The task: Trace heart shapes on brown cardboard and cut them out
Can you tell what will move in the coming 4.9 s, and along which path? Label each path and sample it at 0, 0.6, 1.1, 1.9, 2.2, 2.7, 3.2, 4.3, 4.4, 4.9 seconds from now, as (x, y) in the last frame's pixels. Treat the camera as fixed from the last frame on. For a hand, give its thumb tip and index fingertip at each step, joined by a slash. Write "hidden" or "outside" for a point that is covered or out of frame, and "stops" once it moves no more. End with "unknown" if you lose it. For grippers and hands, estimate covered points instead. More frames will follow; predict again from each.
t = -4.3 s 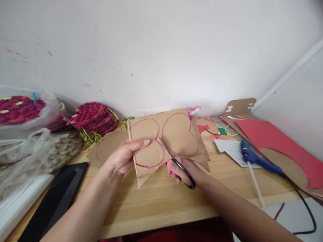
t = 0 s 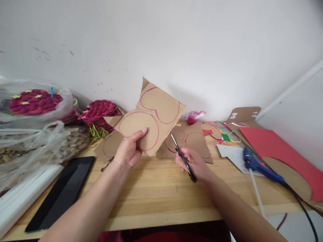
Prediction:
heart-traced cardboard with pointed corners: (149, 119) (153, 124) (151, 123) (152, 124) (156, 126) (158, 129) (161, 131) (166, 136) stops
left hand: (147, 130)/(143, 123) (154, 132)/(149, 128) (153, 131)/(147, 126) (156, 133)/(149, 126) (160, 136)/(152, 126) (162, 137)/(155, 131) (164, 140)/(158, 133) (169, 145)/(162, 134) stops
right hand: (172, 159)/(179, 162) (169, 164)/(178, 165) (171, 161)/(178, 166) (171, 159)/(180, 168) (171, 159)/(179, 167) (170, 159)/(179, 168) (170, 157)/(182, 169) (181, 147)/(181, 168) (181, 146)/(182, 168) (178, 149)/(182, 169)

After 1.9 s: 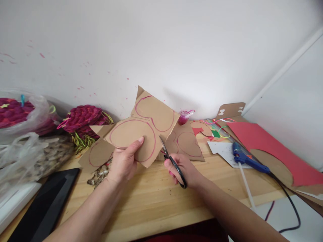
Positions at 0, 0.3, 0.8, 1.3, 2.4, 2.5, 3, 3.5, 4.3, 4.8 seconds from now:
black-handled scissors: (172, 161) (174, 163) (173, 162) (176, 162) (179, 159) (179, 159) (176, 158) (175, 157) (192, 144) (185, 149)
heart-traced cardboard with pointed corners: (140, 128) (145, 129) (147, 132) (150, 134) (156, 139) (156, 139) (157, 139) (157, 137) (146, 155) (146, 153)
cardboard piece with one heart: hidden hidden hidden hidden hidden hidden hidden hidden (183, 168) (170, 150)
left hand: (144, 137)/(137, 130) (148, 140)/(140, 130) (151, 140)/(144, 134) (153, 143)/(148, 136) (159, 148)/(152, 137) (159, 148)/(152, 137) (159, 148)/(151, 137) (153, 148)/(149, 142) (151, 158)/(150, 153) (154, 160)/(151, 156)
right hand: (162, 162)/(173, 169) (162, 162)/(172, 170) (161, 162)/(172, 170) (161, 160)/(174, 171) (171, 148)/(173, 170) (171, 148)/(174, 170) (168, 151)/(174, 171) (170, 154)/(174, 169) (186, 136)/(178, 147) (177, 151)/(170, 158)

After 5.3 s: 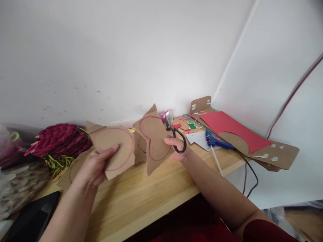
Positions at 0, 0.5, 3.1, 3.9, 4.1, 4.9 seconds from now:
black-handled scissors: (175, 134) (164, 141) (185, 121) (172, 129) (170, 131) (160, 136)
heart-traced cardboard with pointed corners: (114, 148) (131, 159) hidden (184, 128) stops
cardboard piece with one heart: (154, 138) (137, 146) hidden (180, 123) stops
creased cardboard sheet with two hearts: (141, 146) (141, 146) (158, 139) (123, 126) (130, 136) (100, 121)
left hand: (122, 147)/(118, 144) (128, 143)/(135, 143) (140, 161)/(134, 141) (127, 146)/(127, 141) (123, 148)/(121, 136) (104, 139)/(100, 133)
right hand: (159, 138)/(158, 140) (150, 147)/(159, 144) (171, 124)/(176, 125) (163, 123)/(165, 128) unknown

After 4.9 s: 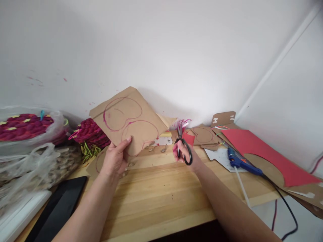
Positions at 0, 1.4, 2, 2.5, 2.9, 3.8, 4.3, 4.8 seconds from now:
black-handled scissors: (182, 145) (175, 157) (174, 156) (175, 158) (176, 155) (167, 166) (170, 161) (174, 158)
creased cardboard sheet with two hearts: (130, 121) (136, 132) (135, 133) (137, 137) (141, 129) (134, 113) (141, 116) (140, 119)
left hand: (131, 138)/(128, 132) (141, 141)/(137, 138) (140, 143)/(135, 136) (140, 146)/(135, 137) (123, 134)/(134, 134) (148, 132)/(140, 128) (147, 135)/(143, 133) (143, 135)/(140, 137)
right hand: (177, 141)/(173, 150) (167, 150)/(172, 163) (164, 153)/(174, 163) (164, 155)/(174, 166) (167, 149)/(175, 161) (164, 157)/(165, 176) (166, 152)/(165, 172) (169, 151)/(172, 168)

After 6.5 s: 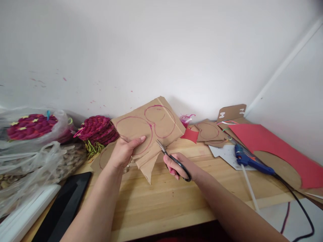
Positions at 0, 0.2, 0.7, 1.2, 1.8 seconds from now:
creased cardboard sheet with two hearts: (149, 132) (150, 131) (157, 134) stops
left hand: (146, 137)/(142, 134) (146, 138)/(142, 132) (155, 141)/(153, 140) (155, 140)/(152, 139) (151, 136)/(150, 138)
right hand: (161, 158)/(172, 169) (161, 158)/(172, 170) (166, 151)/(171, 169) (163, 154)/(174, 167) (163, 160)/(171, 168)

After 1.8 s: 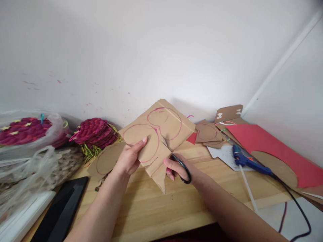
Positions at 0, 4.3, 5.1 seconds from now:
black-handled scissors: (176, 162) hidden (181, 168)
creased cardboard sheet with two hearts: (157, 136) (161, 140) (163, 143)
left hand: (149, 139)/(148, 141) (155, 144)/(149, 135) (157, 145)/(152, 137)

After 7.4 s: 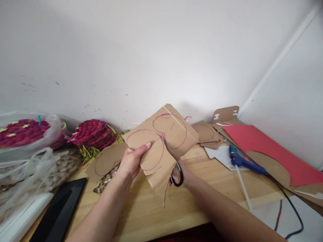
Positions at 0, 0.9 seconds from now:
black-handled scissors: (176, 169) (178, 151)
creased cardboard sheet with two hearts: (160, 143) (130, 120)
left hand: (152, 144)/(150, 143) (132, 132)/(127, 134)
right hand: (157, 158)/(155, 169) (163, 153)/(171, 157)

